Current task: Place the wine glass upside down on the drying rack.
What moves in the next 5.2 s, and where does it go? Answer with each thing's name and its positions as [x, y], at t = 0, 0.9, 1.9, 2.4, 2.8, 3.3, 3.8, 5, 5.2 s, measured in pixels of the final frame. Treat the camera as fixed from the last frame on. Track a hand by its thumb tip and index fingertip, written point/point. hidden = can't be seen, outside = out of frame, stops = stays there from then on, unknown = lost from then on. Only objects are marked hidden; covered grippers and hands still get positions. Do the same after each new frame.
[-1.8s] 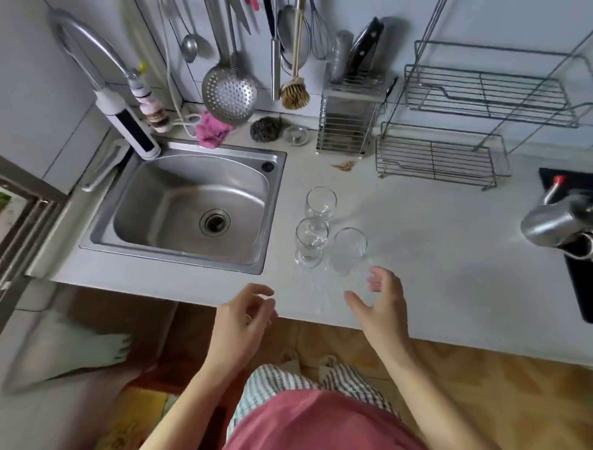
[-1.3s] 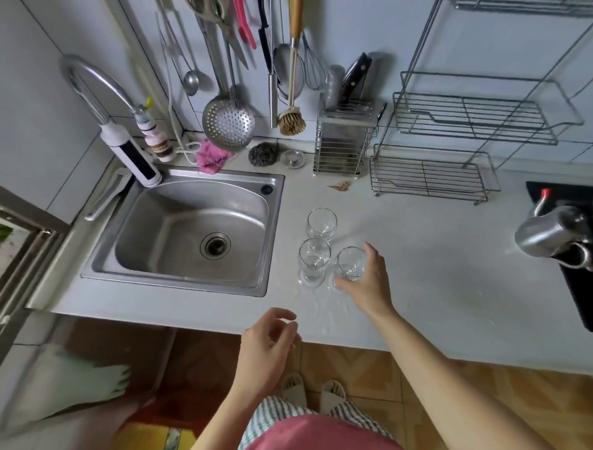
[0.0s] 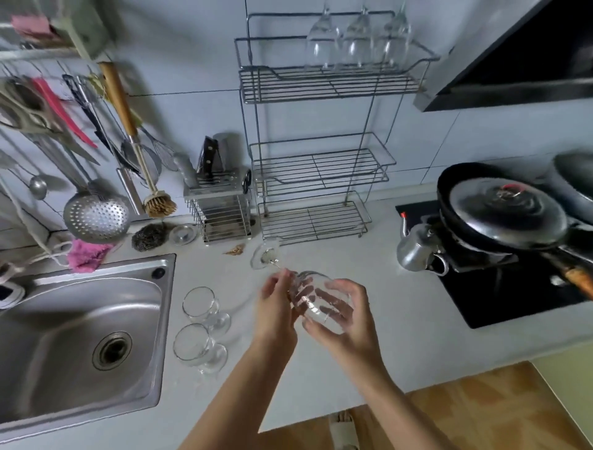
clear wine glass: [304, 288] [317, 38] outside [280, 33] [283, 37] [285, 41] [284, 30] stops
left hand: [288, 271]/[299, 278] outside outside [238, 19]/[237, 18] [238, 24]/[237, 23] [239, 24]/[237, 25] [300, 132]/[299, 129] [120, 434]/[121, 437] [118, 431]/[118, 435]
right hand: [303, 325]/[330, 284] outside outside outside outside outside [351, 146]/[350, 143] [202, 388]/[218, 358] [176, 379]/[211, 339]

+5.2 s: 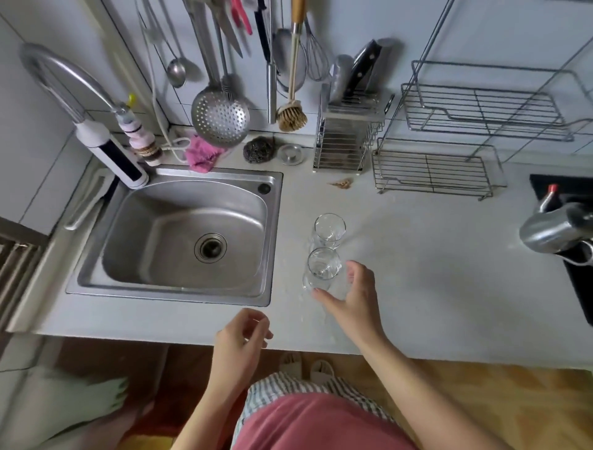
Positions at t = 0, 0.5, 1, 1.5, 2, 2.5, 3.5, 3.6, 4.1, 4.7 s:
clear wine glass: [322, 268] [324, 271] [306, 292] [300, 275] [386, 254] [487, 208] outside outside outside outside
left hand: [263, 321]/[266, 325] [275, 312]/[277, 315] [288, 285]/[308, 291] [289, 255]/[297, 261] [384, 244]/[389, 240] [487, 198]/[485, 193] outside outside outside outside
right hand: [314, 293]/[343, 267] [309, 278]/[336, 258] [310, 308]/[330, 289] [326, 288]/[336, 264] [384, 224]/[417, 195] [513, 176]/[527, 150] unknown

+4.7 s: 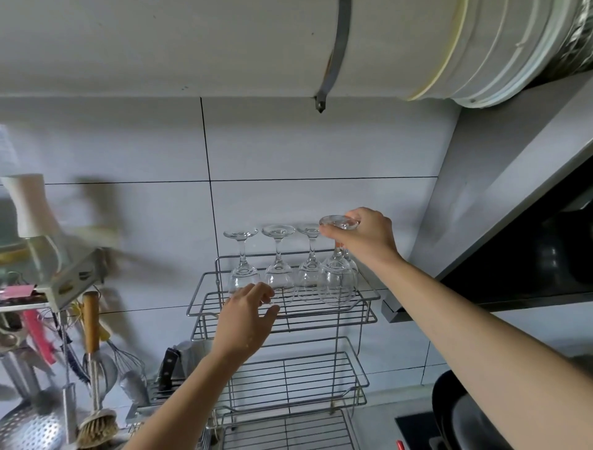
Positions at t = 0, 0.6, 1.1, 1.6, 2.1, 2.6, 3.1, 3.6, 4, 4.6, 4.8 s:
left hand: [278, 305]/[273, 294] [278, 305]/[274, 294] [277, 305]/[274, 296] [278, 307]/[273, 298] outside outside outside outside outside outside outside
right hand: [319, 226]/[342, 216] [316, 241]/[340, 230] [316, 244]/[348, 224] [315, 246]/[352, 226] outside outside outside outside outside outside outside

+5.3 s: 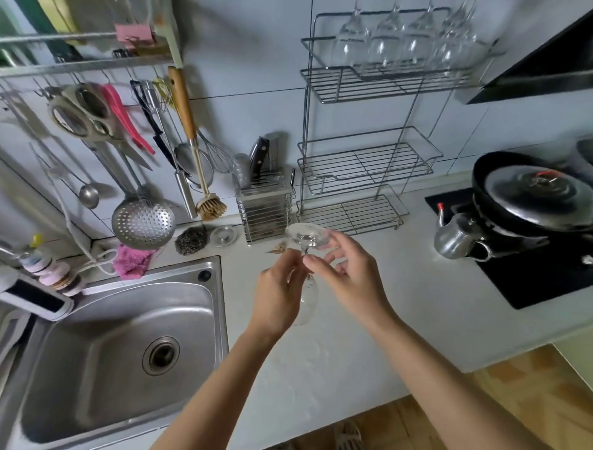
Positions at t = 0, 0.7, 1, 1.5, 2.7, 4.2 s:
clear wine glass: [305, 276] [444, 122] [477, 34] outside [438, 20] [442, 34]
left hand: [304, 263]/[306, 265] [440, 99]/[442, 101] outside [389, 29]/[392, 36] [380, 40]/[381, 47] [383, 44]/[381, 50]
right hand: [306, 258]/[320, 235] [458, 58]/[455, 48] outside outside outside outside

